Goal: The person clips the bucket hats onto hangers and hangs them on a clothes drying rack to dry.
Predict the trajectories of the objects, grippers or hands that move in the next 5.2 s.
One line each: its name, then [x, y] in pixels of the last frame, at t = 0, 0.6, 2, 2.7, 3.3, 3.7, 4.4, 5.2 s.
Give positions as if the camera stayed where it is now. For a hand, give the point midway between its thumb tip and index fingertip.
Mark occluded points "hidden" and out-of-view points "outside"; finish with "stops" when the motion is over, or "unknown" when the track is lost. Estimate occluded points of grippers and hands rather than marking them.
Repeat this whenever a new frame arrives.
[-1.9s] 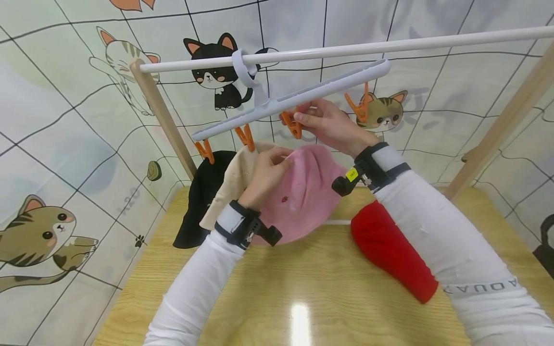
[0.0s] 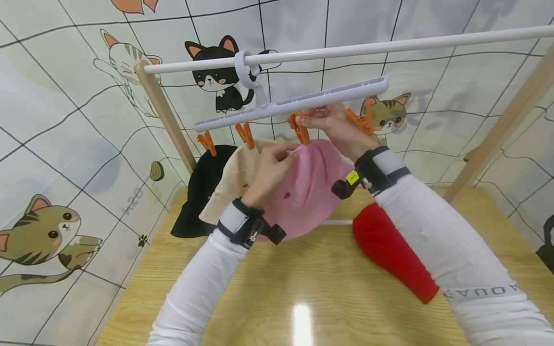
left hand: [303, 151] [300, 143] [298, 143] [303, 142] [340, 173] [351, 197] [349, 220] [352, 241]
right hand: [302, 112] [301, 112] [337, 133] [355, 140] [367, 128] [370, 101] [364, 88] [357, 94]

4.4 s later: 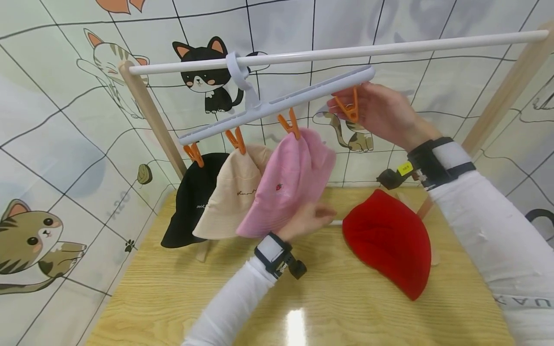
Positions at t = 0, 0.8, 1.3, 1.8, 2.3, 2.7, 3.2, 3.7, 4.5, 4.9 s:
red bucket hat: [390, 240] [390, 240] [389, 239] [385, 236] [371, 228] [353, 215] [345, 211] [340, 197] [341, 189] [342, 190]
left hand: [339, 217] [343, 238] [354, 238] [357, 225] [351, 203] [349, 190] [346, 177] [343, 161] [351, 149] [349, 143]
right hand: [350, 88] [344, 94] [344, 96] [344, 99] [343, 103] [341, 105] [341, 110] stops

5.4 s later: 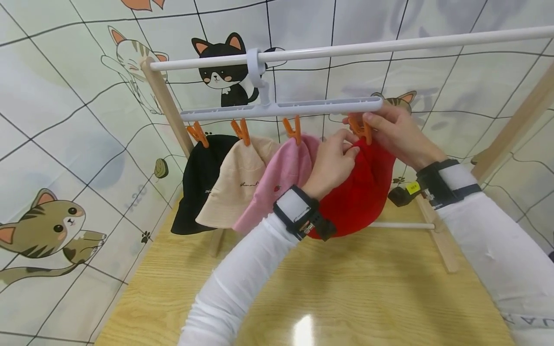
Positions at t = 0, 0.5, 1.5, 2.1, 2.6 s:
red bucket hat: [357, 190] [352, 185] [387, 190] stops
pale blue hanger with orange clips: [280, 111] [286, 110] [315, 110] [330, 108] [334, 107]
left hand: [362, 145] [361, 157] [363, 174] [365, 180] [357, 185]
right hand: [361, 112] [373, 109] [404, 108] [422, 106] [428, 105]

